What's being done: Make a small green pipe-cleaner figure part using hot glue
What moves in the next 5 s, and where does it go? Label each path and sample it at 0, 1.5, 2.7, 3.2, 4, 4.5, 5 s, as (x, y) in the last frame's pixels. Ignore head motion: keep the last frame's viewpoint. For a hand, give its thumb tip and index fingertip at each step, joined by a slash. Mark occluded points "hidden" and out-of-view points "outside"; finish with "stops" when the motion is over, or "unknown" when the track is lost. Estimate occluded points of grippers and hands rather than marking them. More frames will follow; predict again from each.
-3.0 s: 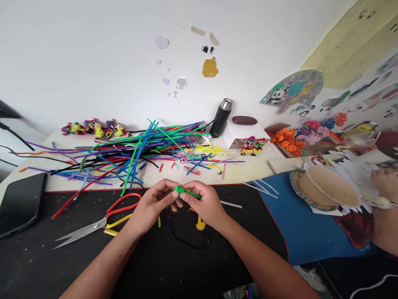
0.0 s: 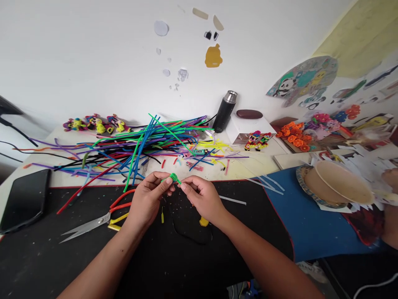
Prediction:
green and blue pipe-cleaner piece: (175, 179) (181, 185) (183, 192) (177, 184) (171, 175) (168, 175) (173, 179)
left hand: (174, 179)/(171, 177) (179, 188)/(179, 185) (184, 197)/(179, 191) (180, 189)/(171, 183) (167, 175)/(165, 175) (169, 177)/(164, 174) (172, 182)/(171, 178)
right hand: (180, 185)/(178, 187) (185, 192)/(186, 195) (182, 182)/(189, 186) (181, 177)/(188, 186) (173, 180)/(176, 188) (172, 181)/(173, 189) (174, 184)/(177, 190)

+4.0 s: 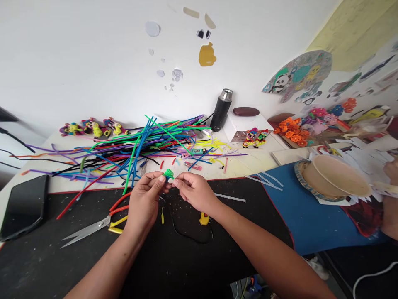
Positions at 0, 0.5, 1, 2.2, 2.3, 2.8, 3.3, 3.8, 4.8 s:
green and blue pipe-cleaner piece: (169, 175) (166, 175) (171, 179) (180, 181) (179, 182) (173, 179) (172, 181) (176, 185) (177, 181)
left hand: (165, 176)/(163, 175) (167, 177)/(162, 175) (170, 183)/(169, 178) (176, 186)/(177, 180) (177, 189)/(178, 183) (175, 186)/(172, 178) (173, 184)/(174, 182) (176, 190)/(180, 181) (175, 188)/(181, 177)
right hand: (171, 181)/(174, 188) (170, 182)/(172, 190) (173, 184)/(176, 190) (183, 179)/(184, 187) (181, 179)/(183, 189) (175, 176)/(177, 186) (172, 178)/(177, 188) (173, 186)/(181, 194) (176, 185)/(181, 189)

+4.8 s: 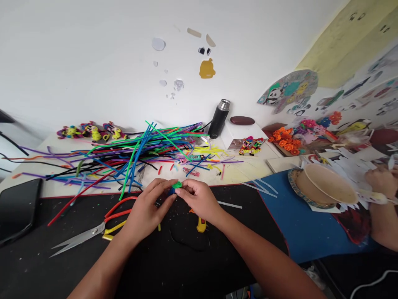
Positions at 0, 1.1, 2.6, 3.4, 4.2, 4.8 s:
left hand: (174, 194)/(180, 182) (175, 190)/(176, 185) (176, 190)/(176, 182) (173, 192)/(176, 180) (173, 194)/(179, 185) (175, 192)/(172, 187)
right hand: (174, 190)/(180, 195) (176, 193)/(176, 195) (175, 191)/(178, 192) (178, 190)/(178, 193) (178, 192)/(177, 190) (176, 191)/(172, 186)

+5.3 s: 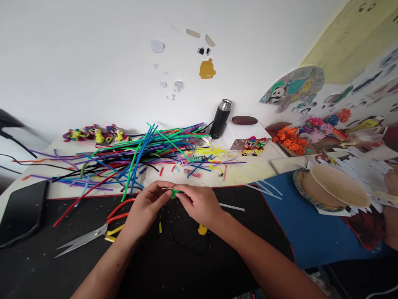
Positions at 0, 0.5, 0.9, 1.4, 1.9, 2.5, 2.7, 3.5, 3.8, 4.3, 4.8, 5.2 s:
green and blue pipe-cleaner piece: (175, 193) (171, 196) (172, 190) (176, 193) (175, 196) (176, 199) (176, 198) (170, 200) (165, 197) (168, 190) (169, 190) (173, 190)
left hand: (174, 190)/(174, 186) (171, 191)/(170, 185) (169, 188)/(167, 183) (175, 193)/(172, 187) (169, 187)/(173, 188) (177, 193)/(176, 195) (176, 191)/(174, 194) (171, 189)/(169, 191) (165, 186)/(165, 187) (172, 194)/(172, 190) (172, 190)/(176, 184) (179, 195)/(181, 186)
right hand: (177, 193)/(172, 189) (175, 196)/(168, 191) (178, 192)/(174, 182) (173, 190)/(173, 186) (176, 188)/(179, 188) (177, 191)/(181, 190) (176, 190)/(183, 191) (172, 194)/(179, 198) (167, 198)/(170, 199) (169, 192)/(174, 192) (178, 187)/(179, 188) (179, 189)/(180, 195)

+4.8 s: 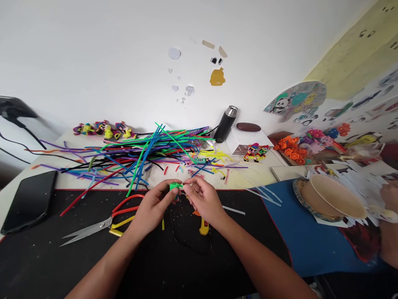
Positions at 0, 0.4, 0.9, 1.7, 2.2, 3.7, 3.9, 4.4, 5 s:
green and blue pipe-cleaner piece: (175, 188) (179, 189) (176, 185) (177, 186) (179, 188) (179, 194) stops
left hand: (179, 188)/(182, 183) (186, 194)/(187, 185) (182, 187)/(182, 183) (182, 188)/(179, 180) (181, 192)/(184, 183) (183, 197)/(181, 185) (184, 197)/(182, 187) (184, 195)/(178, 189) (181, 197)/(177, 194)
right hand: (184, 185)/(184, 187) (184, 188)/(184, 194) (183, 192)/(184, 199) (182, 193)/(184, 201) (184, 192)/(187, 200) (184, 192)/(179, 191) (184, 194)/(181, 193) (186, 189)/(181, 189) (183, 189)/(184, 191)

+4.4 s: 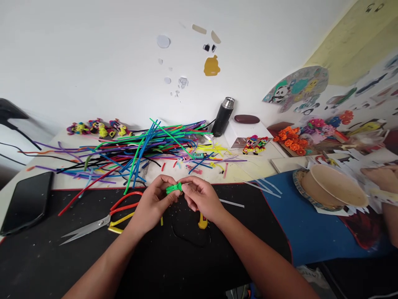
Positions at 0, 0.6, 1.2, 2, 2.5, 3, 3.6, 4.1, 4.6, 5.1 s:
left hand: (181, 191)/(175, 185) (177, 193)/(174, 190) (178, 193)/(176, 192) (179, 192)/(171, 192) (179, 190)/(172, 188) (179, 190)/(171, 189) (177, 192)/(169, 191) (177, 191)/(169, 189) (175, 188)/(167, 187) (171, 189)/(174, 191)

